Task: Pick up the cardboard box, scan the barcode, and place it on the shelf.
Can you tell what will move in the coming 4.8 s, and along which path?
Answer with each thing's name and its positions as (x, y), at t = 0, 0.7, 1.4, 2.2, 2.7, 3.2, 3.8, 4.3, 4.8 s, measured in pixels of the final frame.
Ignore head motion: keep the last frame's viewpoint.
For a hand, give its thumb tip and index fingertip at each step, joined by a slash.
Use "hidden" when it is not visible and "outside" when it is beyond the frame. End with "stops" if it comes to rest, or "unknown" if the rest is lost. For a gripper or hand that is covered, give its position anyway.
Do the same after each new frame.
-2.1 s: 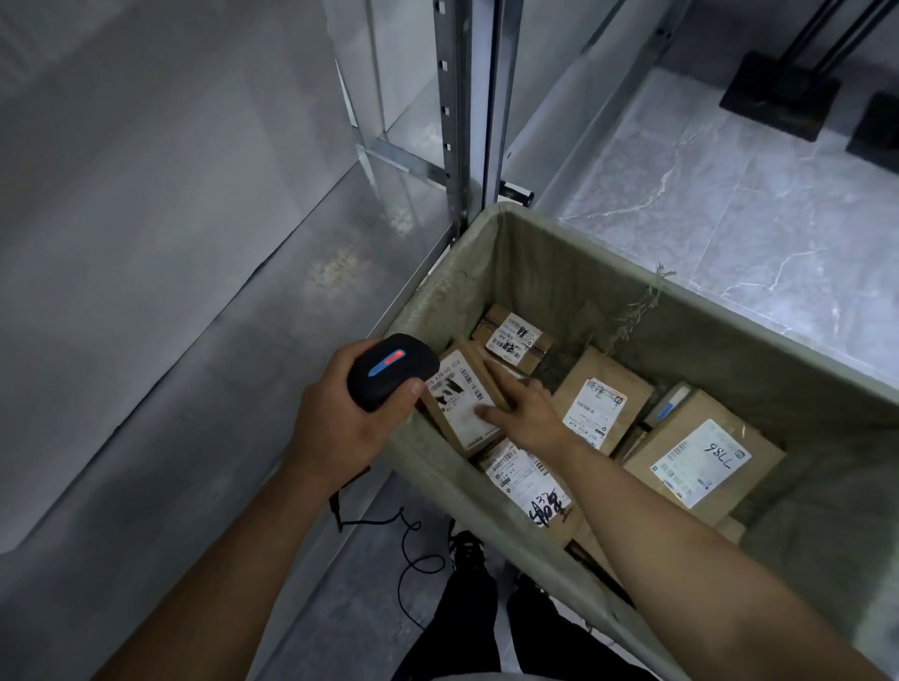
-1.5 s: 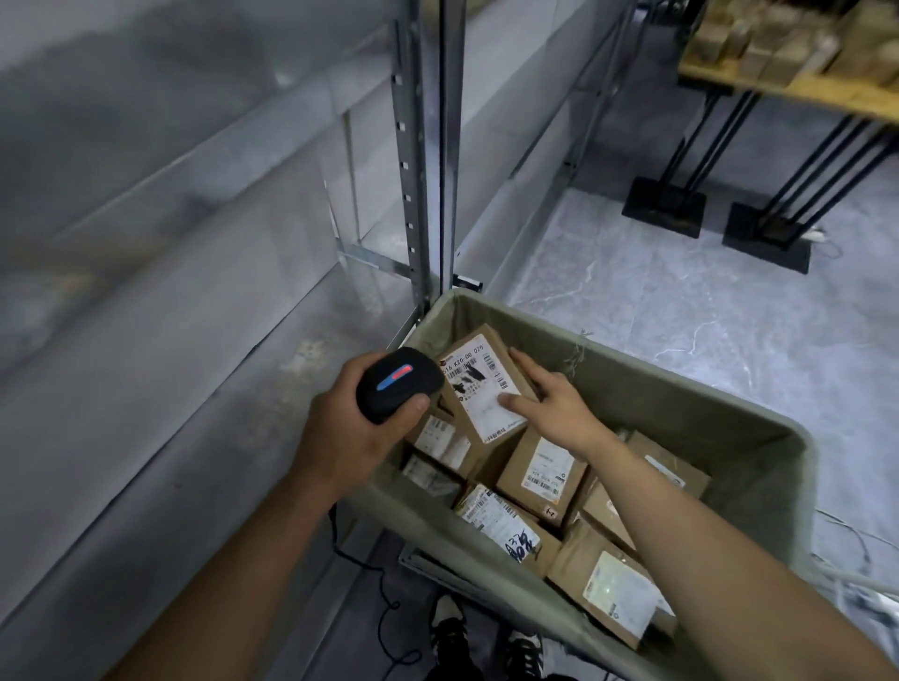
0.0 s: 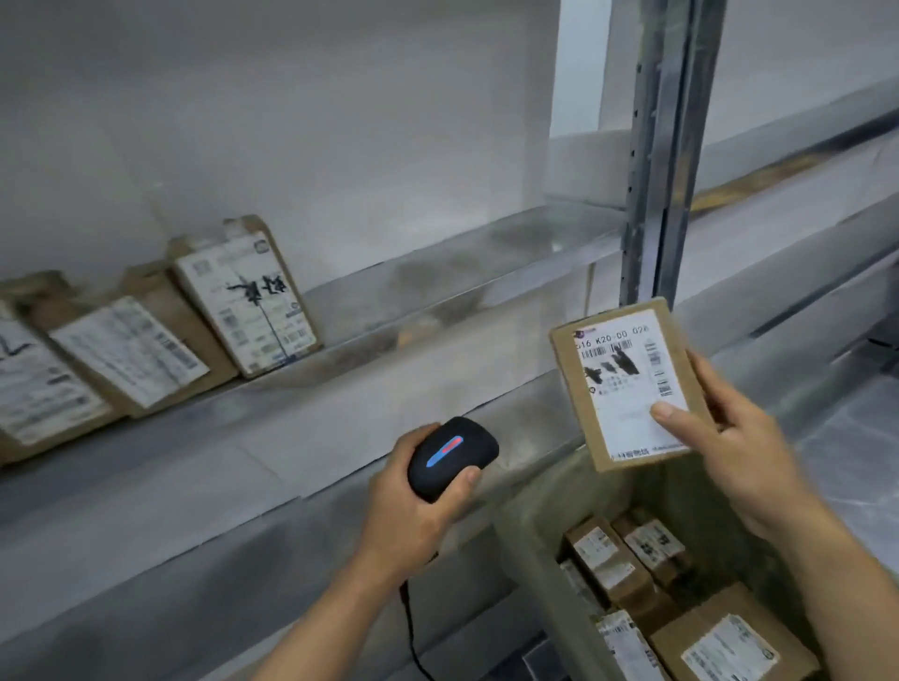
black handheld barcode scanner: (451, 456) (279, 491) (328, 468) (593, 513) (580, 510) (562, 495) (536, 448) (525, 429) (523, 432)
cardboard box with scribbled K20 label: (631, 385) (336, 258) (342, 262) stops
small cardboard box with two white labels: (607, 559) (607, 559) (607, 559) (607, 559) (607, 559) (601, 536) (620, 456) (619, 424) (611, 419)
left hand: (475, 475)/(446, 434) (304, 500)/(271, 466) (347, 476)/(323, 445) (604, 543)/(601, 497) (593, 532)/(585, 494) (574, 515)/(565, 482) (548, 473)/(537, 429) (547, 448)/(525, 412) (542, 444)/(521, 413)
right hand: (661, 411)/(689, 339) (368, 274)/(365, 223) (433, 289)/(432, 266) (731, 656)/(753, 635) (617, 587)/(645, 560) (596, 574)/(632, 540) (634, 508)/(654, 438) (632, 475)/(658, 404) (620, 471)/(649, 398)

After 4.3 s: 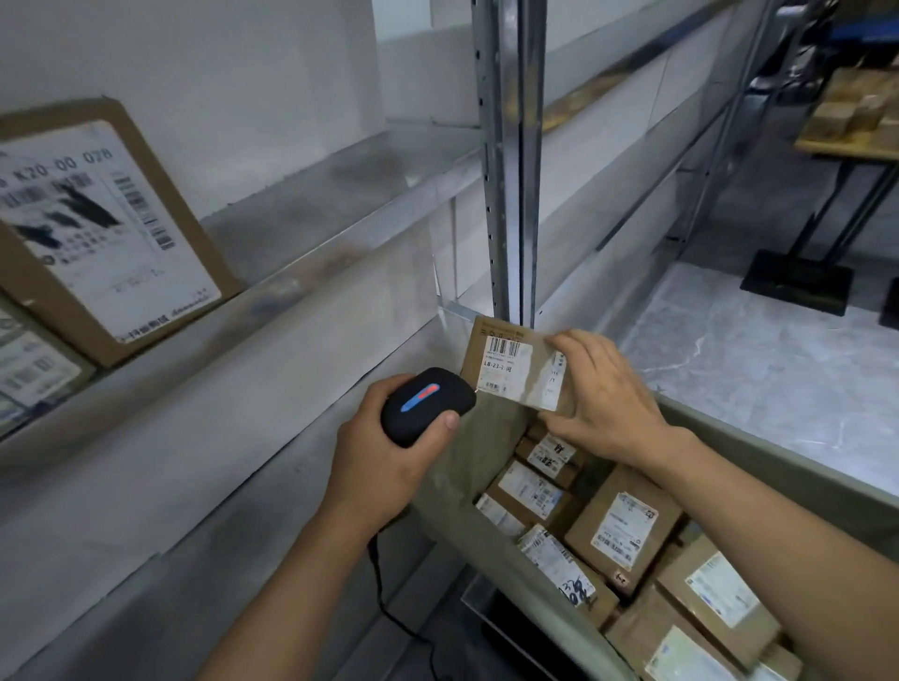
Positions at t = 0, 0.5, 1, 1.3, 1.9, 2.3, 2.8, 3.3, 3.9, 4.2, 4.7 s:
black handheld barcode scanner: (426, 404) (425, 411) (389, 393) (305, 399) (210, 484) (196, 515) (330, 482) (565, 441) (672, 441) (665, 444) (655, 437)
small cardboard box with two white labels: (518, 368) (511, 365) (518, 321) (492, 179) (248, 140) (243, 167) stops
flat cardboard box marked 7786: (721, 594) (721, 594) (721, 594) (721, 594) (721, 594) (721, 594) (721, 594) (721, 594) (748, 571) (743, 566) (733, 539)
left hand: (454, 419)/(421, 384) (449, 420)/(417, 388) (418, 404)/(380, 367) (335, 410)/(295, 370) (246, 492)/(196, 451) (236, 525)/(183, 482) (359, 501)/(321, 453) (599, 466)/(566, 417) (692, 464)/(672, 419) (685, 466)/(665, 428) (673, 454)/(653, 421)
right hand: (539, 416)/(550, 338) (527, 415)/(542, 334) (520, 383)/(558, 297) (480, 267)/(557, 166) (223, 234)/(309, 151) (229, 267)/(301, 186) (482, 326)/(502, 296) (739, 467)/(746, 445) (745, 598)/(786, 599) (713, 594)/(780, 585) (715, 574)/(764, 545)

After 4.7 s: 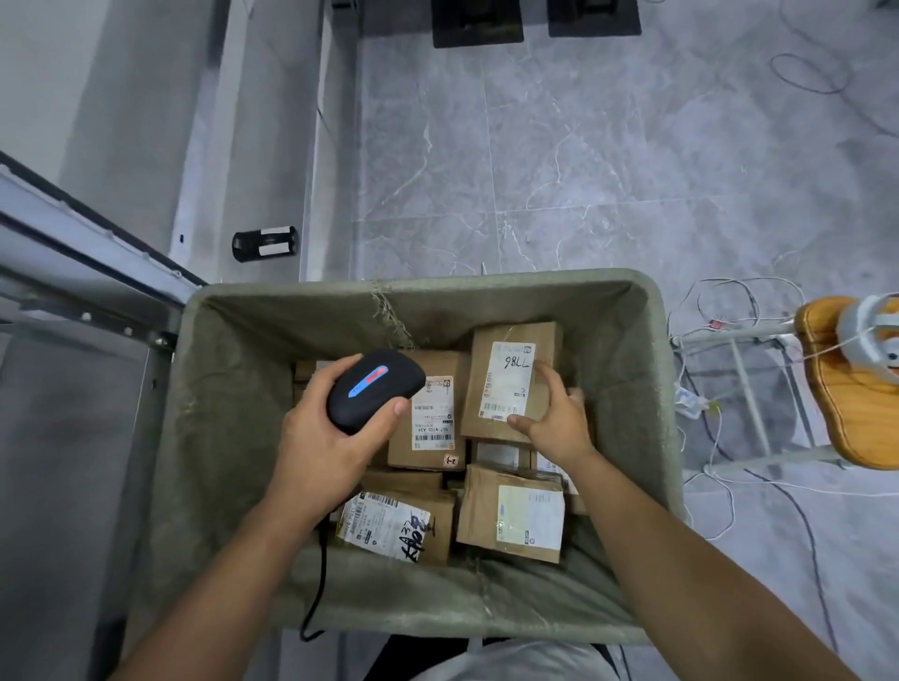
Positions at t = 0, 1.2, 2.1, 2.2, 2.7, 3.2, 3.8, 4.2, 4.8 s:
black handheld barcode scanner: (375, 389) outside outside outside outside hidden hidden hidden hidden
flat cardboard box marked 7786: (511, 382) (297, 489) hidden hidden hidden hidden hidden hidden hidden
left hand: (402, 405)/(367, 360) outside/(59, 664) outside outside outside unknown
right hand: (511, 422)/(535, 364) (381, 461)/(352, 322) (263, 568)/(210, 411) (260, 568)/(215, 412) (204, 606)/(123, 436) unknown

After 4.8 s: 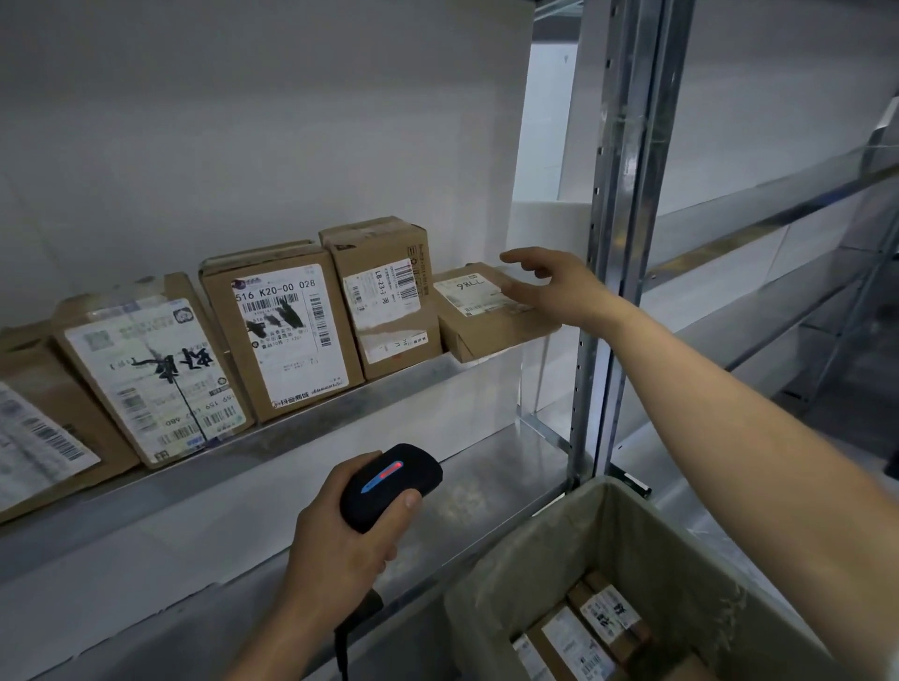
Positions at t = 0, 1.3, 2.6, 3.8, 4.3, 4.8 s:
black handheld barcode scanner: (389, 486) (671, 638) outside outside outside outside
flat cardboard box marked 7786: (487, 307) hidden hidden (489, 328) stops
cardboard box with glossy yellowish label: outside outside outside (541, 650) outside outside
left hand: (413, 500)/(389, 460) (701, 672)/(671, 608) outside/(692, 663) outside outside outside
right hand: (503, 280)/(502, 253) outside outside outside/(577, 585) outside/(429, 656) outside/(326, 677)

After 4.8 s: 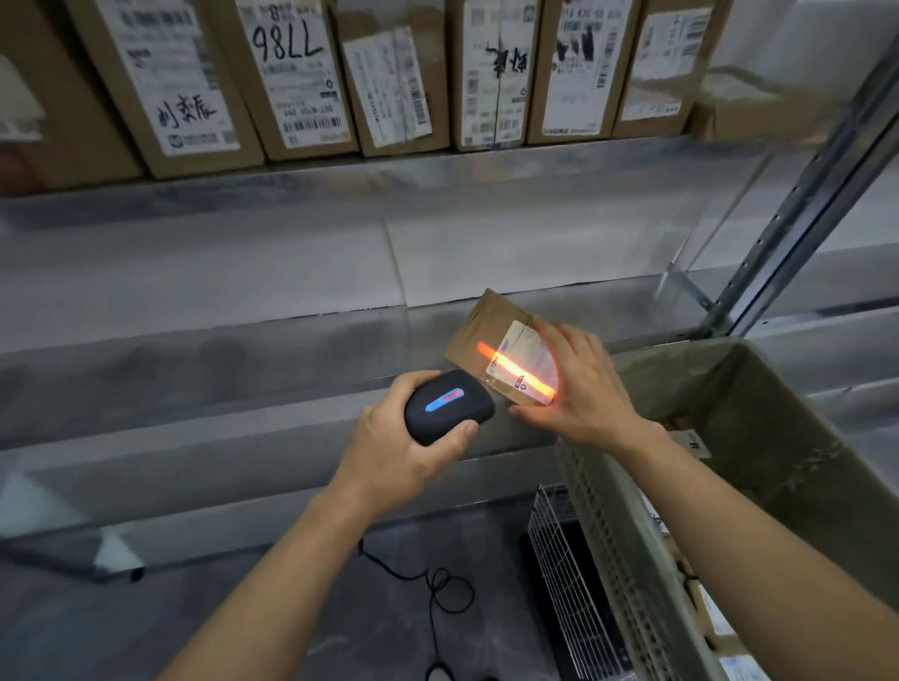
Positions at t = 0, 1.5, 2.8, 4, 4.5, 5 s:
black handheld barcode scanner: (448, 406) outside outside outside outside (15, 423)
cardboard box with glossy yellowish label: (506, 352) outside outside outside outside hidden
left hand: (468, 429)/(447, 380) outside outside outside outside outside/(50, 406)
right hand: (511, 410)/(537, 321) outside outside outside outside (149, 511)/(210, 522)

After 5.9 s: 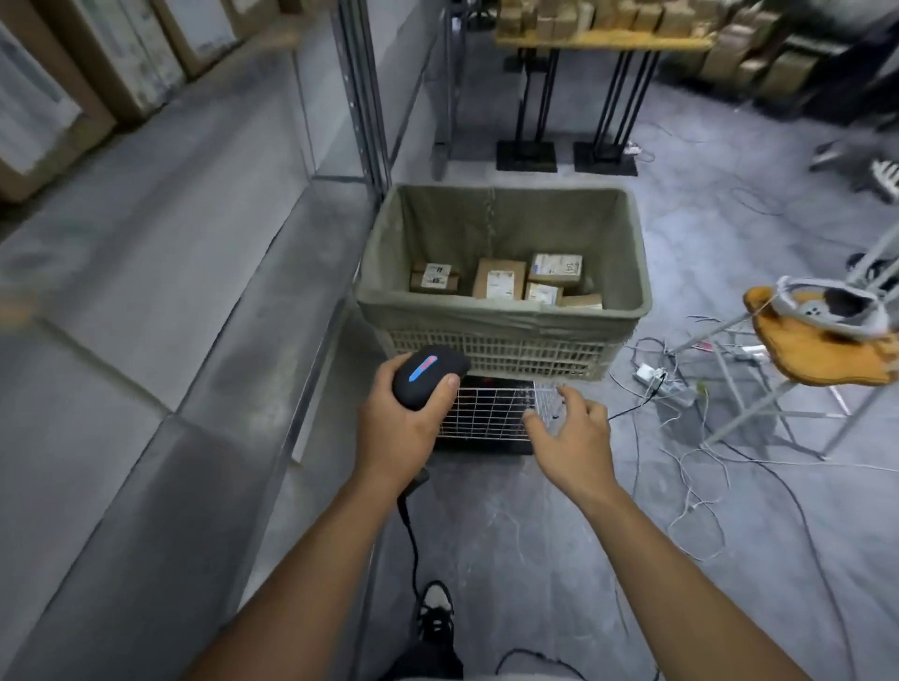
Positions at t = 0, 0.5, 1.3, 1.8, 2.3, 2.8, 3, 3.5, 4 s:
black handheld barcode scanner: (428, 375) (456, 261) (450, 235) (437, 236) (433, 225) (421, 194) (418, 182) (396, 192) (317, 248)
cardboard box with bold handwriting on label: hidden hidden (479, 290) (474, 306) (472, 268) (454, 208) (446, 190) (433, 195) (356, 233)
left hand: (453, 376)/(425, 357) (474, 259)/(452, 251) (464, 235)/(445, 229) (451, 232)/(428, 232) (446, 223)/(425, 221) (436, 194)/(413, 186) (433, 183)/(409, 175) (418, 201)/(383, 178) (349, 260)/(291, 229)
right hand: (529, 410)/(560, 384) (535, 305)/(563, 289) (485, 287)/(485, 268) (478, 319)/(480, 290) (473, 287)/(482, 254) (458, 233)/(468, 192) (451, 216)/(461, 171) (452, 218)/(433, 169) (387, 250)/(339, 199)

